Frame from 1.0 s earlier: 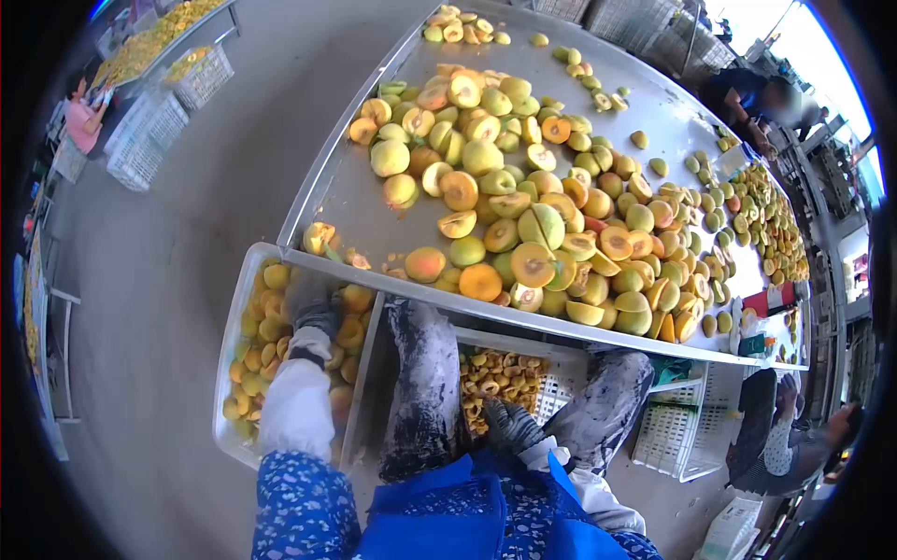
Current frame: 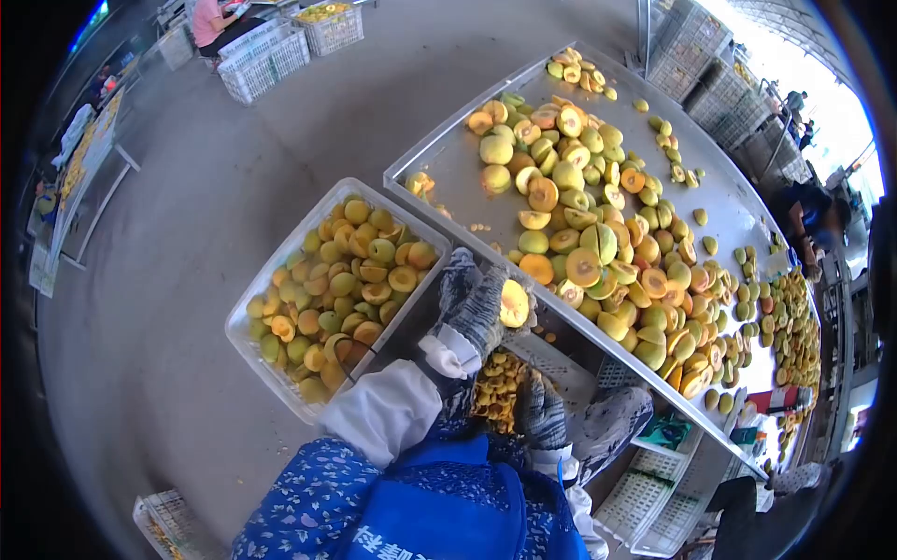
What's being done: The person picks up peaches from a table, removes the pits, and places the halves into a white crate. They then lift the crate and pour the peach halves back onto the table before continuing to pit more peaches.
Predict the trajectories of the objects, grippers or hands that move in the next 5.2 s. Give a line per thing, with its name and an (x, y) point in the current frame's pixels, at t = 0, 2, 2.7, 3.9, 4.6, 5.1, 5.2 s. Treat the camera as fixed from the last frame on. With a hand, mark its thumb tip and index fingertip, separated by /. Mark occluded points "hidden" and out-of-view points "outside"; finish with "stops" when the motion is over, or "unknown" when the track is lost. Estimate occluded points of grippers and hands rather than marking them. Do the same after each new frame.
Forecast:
yellow-orange peach half: (534, 218) (534, 218) (534, 218) (526, 299) (544, 343) (542, 351) (552, 356)
small pitting knife: hidden (521, 398) (508, 380) (554, 367) (534, 353) (537, 363) (541, 365)
left hand: (500, 268)/(511, 271) (401, 244)/(397, 244) (470, 223)/(457, 206) (520, 266)/(541, 286) (552, 340)/(557, 322) (550, 349)/(553, 329) (563, 342)/(563, 329)
right hand: (525, 386)/(523, 377) (535, 389)/(516, 403) (501, 401)/(498, 387) (557, 378)/(551, 362) (539, 365)/(531, 364) (541, 371)/(531, 372) (545, 377)/(531, 370)

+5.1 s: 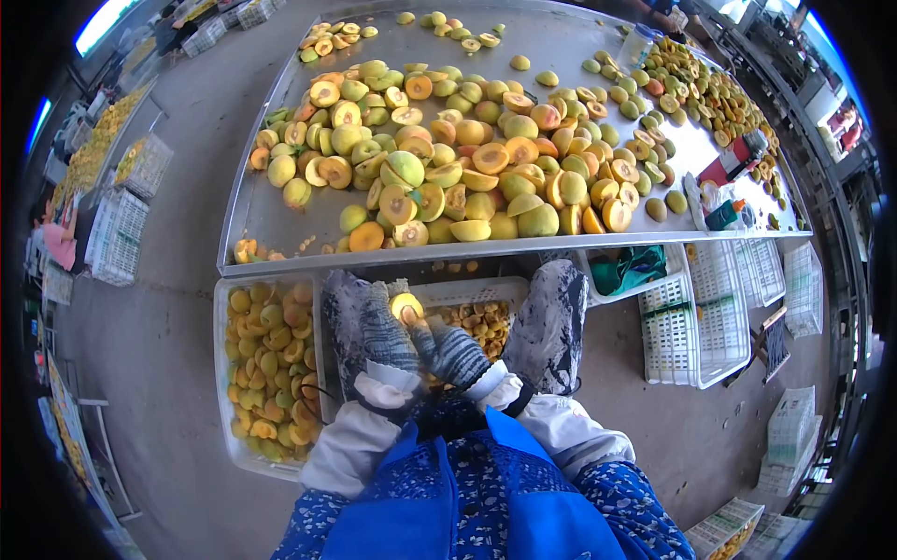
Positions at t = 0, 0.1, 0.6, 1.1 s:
yellow-orange peach half: (405, 308) (408, 309) (426, 323) (427, 330)
small pitting knife: (412, 321) (413, 322) (425, 342) (438, 363)
left hand: (399, 305)/(391, 286) (391, 296)/(392, 281) (407, 293)/(422, 305) (415, 306)/(425, 308)
right hand: (415, 327)/(420, 330) (417, 332)/(414, 330) (444, 357)/(427, 340) (441, 338)/(415, 353)

